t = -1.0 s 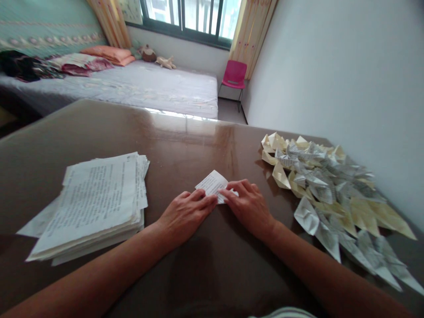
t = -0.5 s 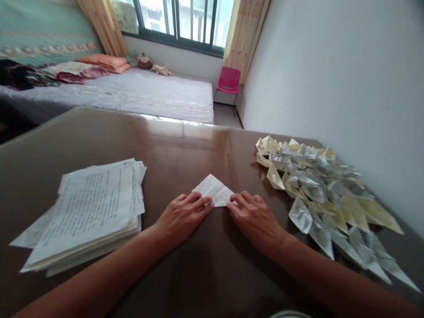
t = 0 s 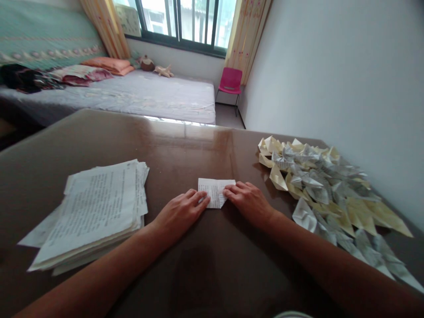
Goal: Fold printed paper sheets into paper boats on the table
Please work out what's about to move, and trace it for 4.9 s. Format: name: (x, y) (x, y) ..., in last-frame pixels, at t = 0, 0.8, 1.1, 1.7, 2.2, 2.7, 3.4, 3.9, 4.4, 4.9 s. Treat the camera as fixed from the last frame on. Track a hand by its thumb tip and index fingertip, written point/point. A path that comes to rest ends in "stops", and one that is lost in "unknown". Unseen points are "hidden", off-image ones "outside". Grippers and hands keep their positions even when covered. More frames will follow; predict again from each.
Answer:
folded printed white paper sheet: (215, 193) (219, 198) (220, 198) (220, 197) (217, 195) (217, 196) (216, 197) (226, 200) (221, 202) (216, 206)
left hand: (200, 208)/(209, 201) (214, 206)/(211, 206) (215, 204)/(215, 197) (215, 203)/(215, 196) (222, 235)/(228, 205) (225, 236)/(233, 214) (225, 223)/(229, 215) (219, 219)/(227, 209) (207, 209)/(215, 204) (211, 214)/(212, 209)
right hand: (230, 198)/(224, 194) (225, 210)/(225, 212) (224, 209)/(228, 210) (224, 208)/(229, 210) (227, 207)/(229, 208) (240, 200)/(227, 187) (223, 187)/(219, 184) (236, 205)/(236, 201) (212, 249)/(205, 218) (225, 208)/(219, 194)

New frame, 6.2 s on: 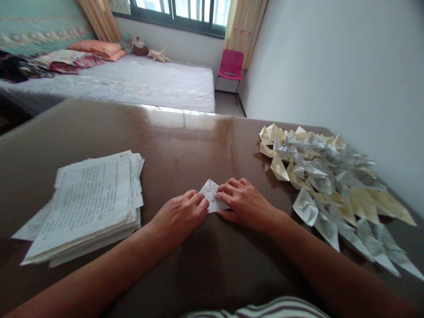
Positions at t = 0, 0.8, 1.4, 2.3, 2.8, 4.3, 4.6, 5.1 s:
folded printed white paper sheet: (211, 196) (212, 198) (211, 198) (215, 198) (213, 201) (212, 209) (213, 203) (216, 185)
left hand: (204, 211)/(203, 210) (203, 199)/(199, 204) (197, 197)/(202, 191) (194, 210)/(200, 204) (195, 206)/(198, 209) (207, 208)/(217, 181) (212, 199)/(213, 195) (203, 192)/(208, 178)
right hand: (218, 212)/(215, 199) (223, 197)/(221, 198) (222, 193)/(225, 192) (241, 210)/(236, 209) (219, 202)/(227, 196) (220, 209)/(215, 196) (230, 179)/(226, 175) (223, 189)/(223, 185)

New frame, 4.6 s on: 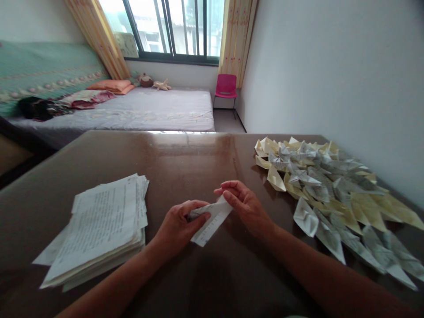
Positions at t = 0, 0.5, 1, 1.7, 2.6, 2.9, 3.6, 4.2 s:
folded printed white paper sheet: (211, 219) (214, 201) (211, 203) (212, 203) (211, 200) (212, 202) (213, 202) (214, 198)
left hand: (210, 215)/(212, 211) (203, 208)/(205, 195) (202, 215)/(203, 216) (200, 201)/(201, 201) (205, 222)/(215, 210) (199, 222)/(207, 210) (196, 219)/(202, 210) (208, 212)/(213, 199)
right hand: (225, 195)/(222, 190) (221, 204)/(221, 201) (227, 214)/(226, 214) (227, 206)/(234, 210) (224, 217)/(217, 211) (233, 221)/(227, 215) (228, 213)/(227, 205) (227, 206)/(227, 201)

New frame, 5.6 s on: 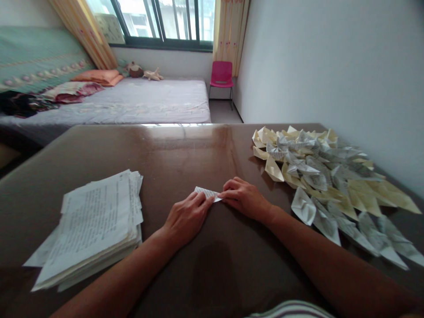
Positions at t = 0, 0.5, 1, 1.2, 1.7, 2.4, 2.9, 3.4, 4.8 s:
folded printed white paper sheet: (207, 193) (210, 195) (210, 194) (211, 194) (205, 211) (207, 207) (213, 187) (210, 207) (215, 204)
left hand: (209, 208)/(214, 199) (211, 203)/(214, 194) (209, 203)/(214, 196) (209, 200)/(211, 185) (210, 208)/(202, 200) (210, 200)/(207, 196) (213, 198)/(209, 194) (197, 200)/(206, 200) (209, 206)/(218, 200)
right hand: (223, 200)/(218, 200) (220, 193)/(224, 194) (221, 192)/(221, 193) (221, 194)/(219, 194) (216, 199)/(214, 196) (220, 201)/(221, 205) (213, 207)/(212, 207) (225, 188)/(223, 183) (229, 202)/(221, 200)

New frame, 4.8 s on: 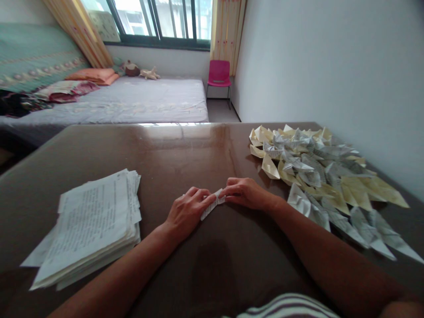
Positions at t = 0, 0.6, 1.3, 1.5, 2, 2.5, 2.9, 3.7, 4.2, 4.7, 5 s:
folded printed white paper sheet: (212, 202) (212, 198) (201, 199) (201, 198) (197, 199) (209, 197) (200, 210) (207, 216) (208, 204) (211, 193) (212, 192)
left hand: (207, 204)/(216, 198) (208, 209)/(218, 203) (211, 212)/(216, 205) (209, 212)/(216, 203) (211, 211)/(212, 206) (213, 202)/(210, 198) (213, 201)/(207, 199) (217, 212)/(216, 208) (208, 195)/(209, 192) (205, 195)/(202, 201) (204, 197)/(200, 203)
right hand: (226, 200)/(219, 198) (222, 200)/(224, 198) (225, 205)/(223, 204) (223, 207)/(219, 203) (219, 204)/(221, 204) (218, 197)/(215, 196) (219, 205)/(217, 203) (222, 209)/(223, 215) (224, 203)/(226, 209) (227, 194)/(228, 201) (227, 196)/(228, 202)

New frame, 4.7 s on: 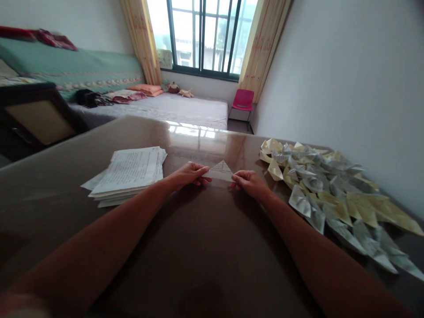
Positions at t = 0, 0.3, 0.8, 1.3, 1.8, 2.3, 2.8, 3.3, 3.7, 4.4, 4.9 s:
folded printed white paper sheet: (219, 172) (220, 172) (221, 175) (223, 167) (220, 174) (223, 179) (224, 179) (223, 178) (221, 177) (224, 186) (222, 188)
left hand: (215, 169)/(211, 178) (214, 173)/(209, 179) (215, 177)/(210, 183) (219, 175)/(219, 170) (217, 171)/(219, 166) (222, 182)/(224, 177) (223, 179)/(227, 175) (223, 178)/(226, 173) (218, 179)/(224, 175) (219, 184)/(219, 176) (212, 190)/(215, 189)
right hand: (232, 177)/(232, 185) (232, 177)/(231, 186) (231, 179)/(236, 189) (231, 170)/(232, 182) (225, 178)/(227, 191) (223, 188)/(220, 171) (223, 187)/(220, 173) (223, 185)/(220, 172) (224, 186)/(220, 170) (231, 184)/(225, 175) (234, 189)/(226, 188)

